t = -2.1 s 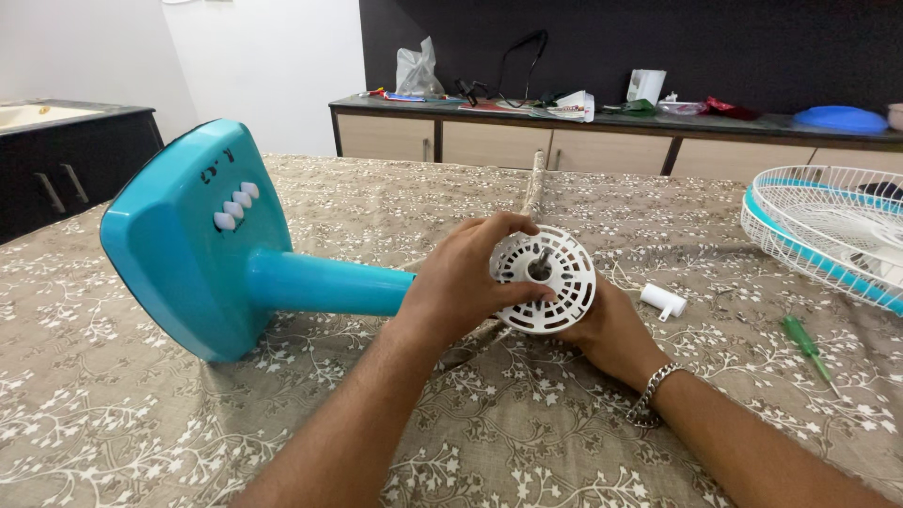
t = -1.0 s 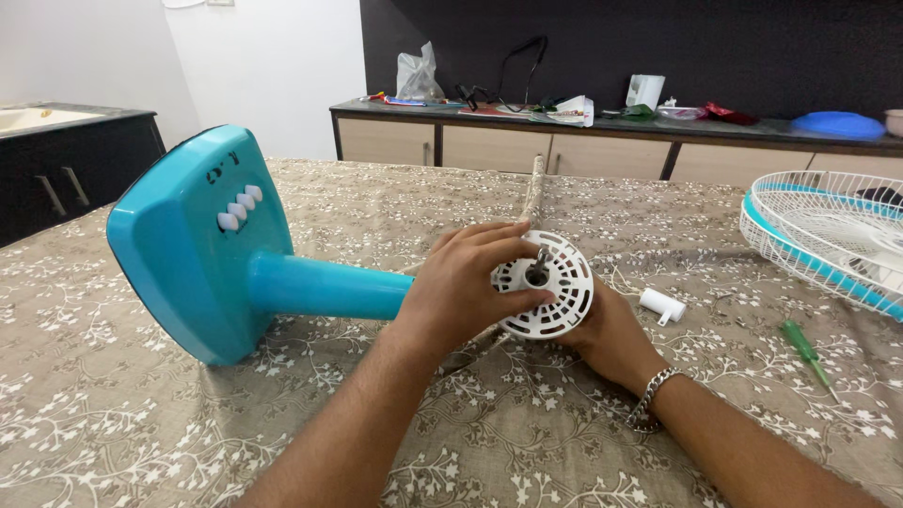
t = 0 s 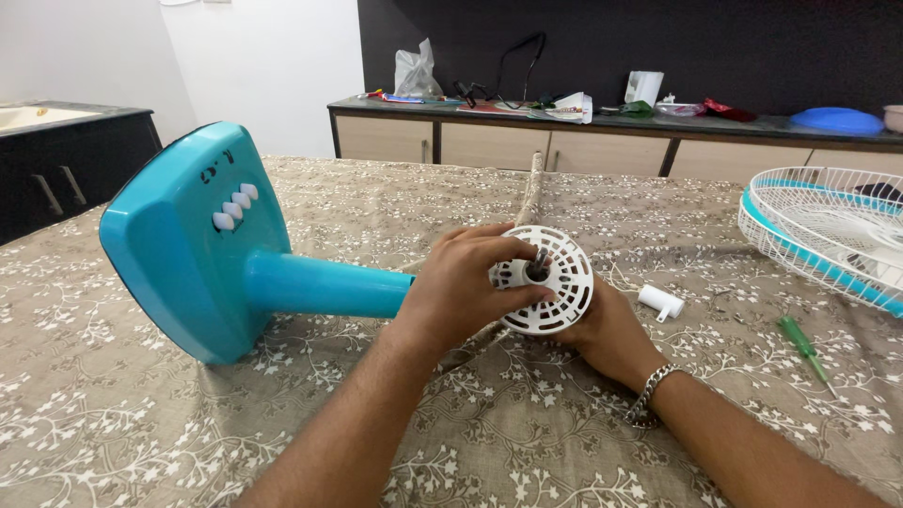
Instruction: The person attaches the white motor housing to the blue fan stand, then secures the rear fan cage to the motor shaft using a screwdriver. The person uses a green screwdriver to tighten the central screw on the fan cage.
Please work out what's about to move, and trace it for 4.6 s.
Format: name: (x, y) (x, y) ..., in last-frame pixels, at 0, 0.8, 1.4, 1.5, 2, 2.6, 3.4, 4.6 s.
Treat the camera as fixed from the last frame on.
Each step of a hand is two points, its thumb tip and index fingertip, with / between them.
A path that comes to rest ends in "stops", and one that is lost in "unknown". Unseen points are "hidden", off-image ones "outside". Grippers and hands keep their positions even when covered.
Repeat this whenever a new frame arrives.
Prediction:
left hand: (550, 301)/(532, 259) (548, 285)/(534, 267) stops
right hand: (546, 335)/(552, 286) (544, 334)/(550, 292) (550, 337)/(555, 274) (551, 336)/(557, 271) (555, 337)/(564, 254) (711, 300)/(710, 294) (689, 264)/(693, 272) (557, 247)/(551, 241)

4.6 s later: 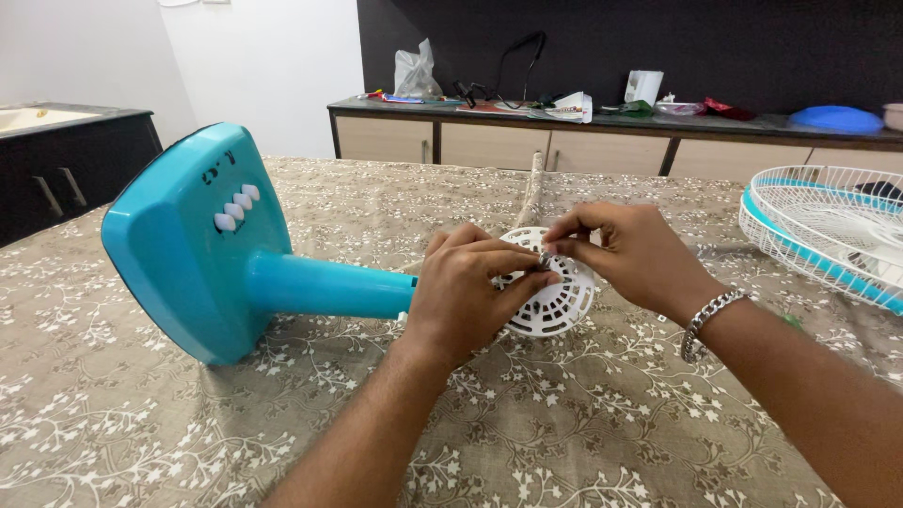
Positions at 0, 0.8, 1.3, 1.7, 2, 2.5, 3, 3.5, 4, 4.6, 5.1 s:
small metal screw: (546, 251) (562, 279) (561, 279) (560, 280) (561, 278) (560, 279) (559, 279) (573, 274) (560, 278) stops
right hand: (557, 248)/(551, 242) (575, 287)/(570, 276) (570, 291)/(567, 278) (569, 288)/(568, 282) (569, 291)/(569, 282) (569, 293)/(567, 280) (567, 293)/(569, 281) (586, 282)/(579, 277) (572, 293)/(568, 281) (560, 308)/(561, 289) (561, 300)/(567, 286)

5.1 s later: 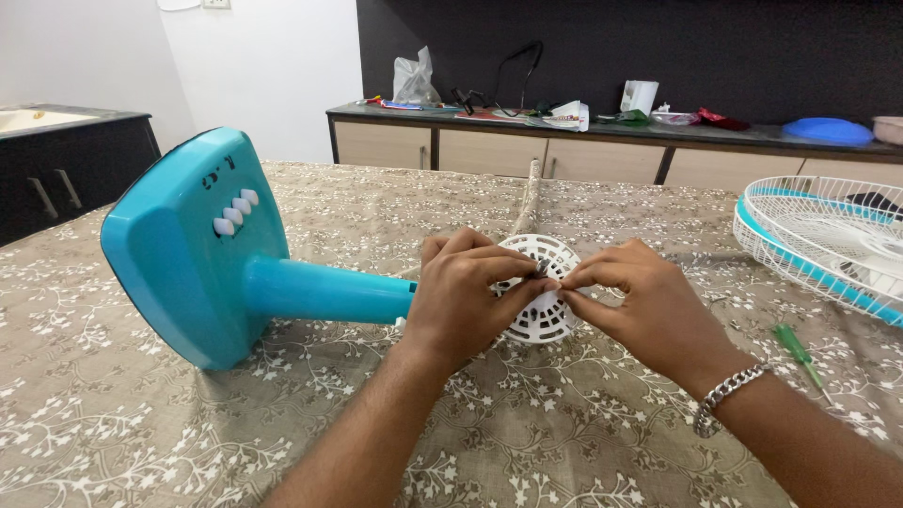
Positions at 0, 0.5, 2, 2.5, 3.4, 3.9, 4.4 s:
right hand: (561, 306)/(567, 293) (559, 301)/(560, 272) (557, 307)/(569, 290) (562, 307)/(565, 288) outside/(445, 485) (546, 407)/(522, 378) (578, 387)/(582, 383)

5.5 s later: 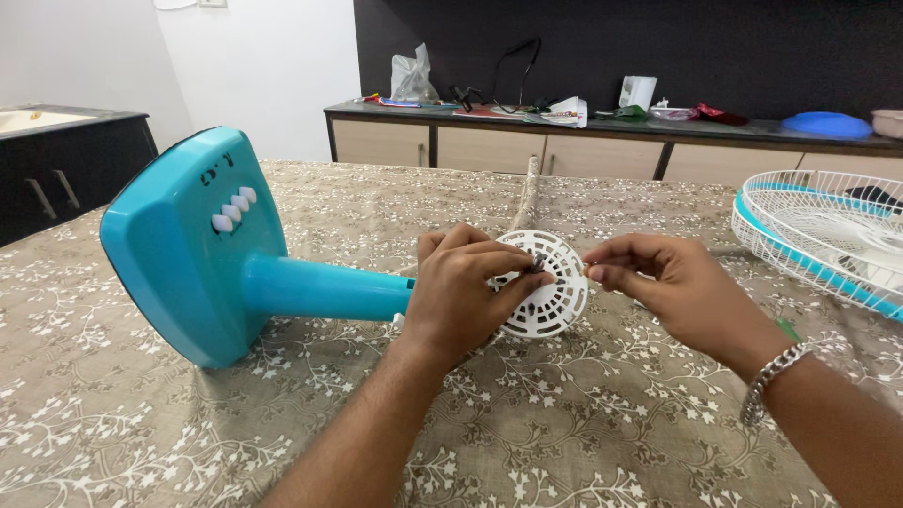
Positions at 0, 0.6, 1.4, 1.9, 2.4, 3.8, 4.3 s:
small metal screw: (584, 268) (557, 280) stops
right hand: (596, 276)/(585, 271) (567, 292)/(567, 284) (561, 298)/(567, 288) (554, 301)/(561, 283) (565, 296)/(572, 282) (556, 295)/(566, 286) (552, 297)/(570, 290)

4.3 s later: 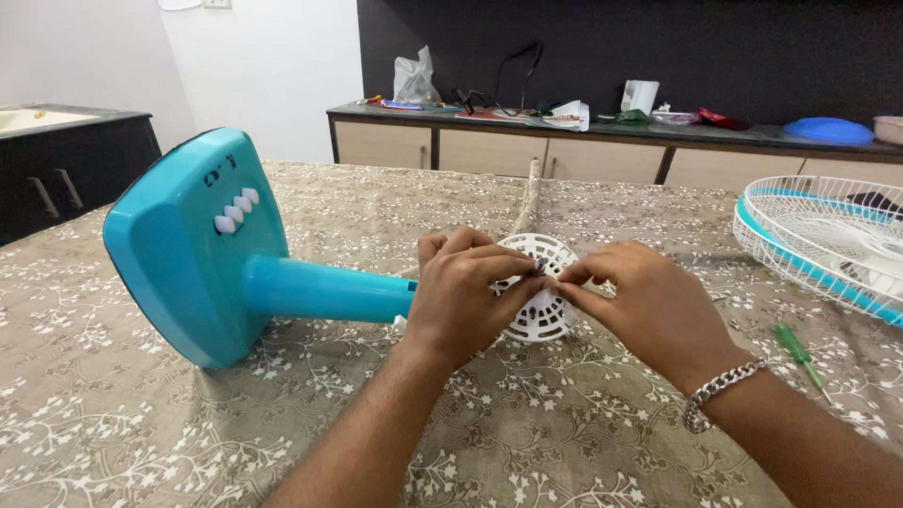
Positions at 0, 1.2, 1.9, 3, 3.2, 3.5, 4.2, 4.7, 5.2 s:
right hand: (554, 300)/(572, 293) (557, 303)/(562, 280) (560, 305)/(569, 291) (555, 308)/(567, 284) (561, 303)/(568, 294) (550, 299)/(573, 280) (552, 329)/(568, 278) (537, 353)/(576, 249) (694, 280)/(720, 286)

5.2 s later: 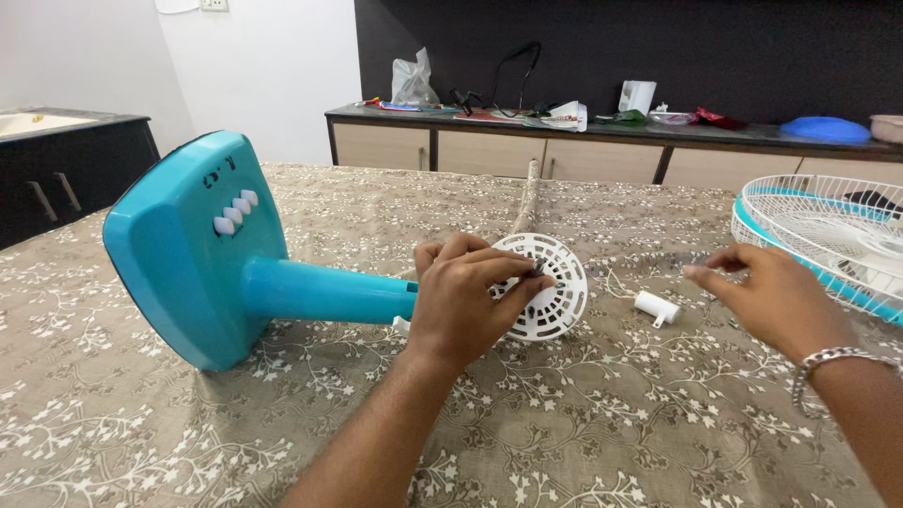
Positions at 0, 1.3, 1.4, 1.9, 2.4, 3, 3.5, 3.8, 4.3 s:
green screwdriver: hidden (650, 235) (618, 243) (600, 245) (578, 258) (572, 252) (574, 260) (571, 258) (572, 266)
right hand: (692, 280)/(717, 285) (656, 227)/(662, 210) (624, 239)/(633, 217) (600, 246)/(610, 224) (575, 269)/(575, 224) (594, 244)/(572, 218) (577, 259)/(566, 227) (587, 255)/(568, 228) (573, 260)/(563, 228)

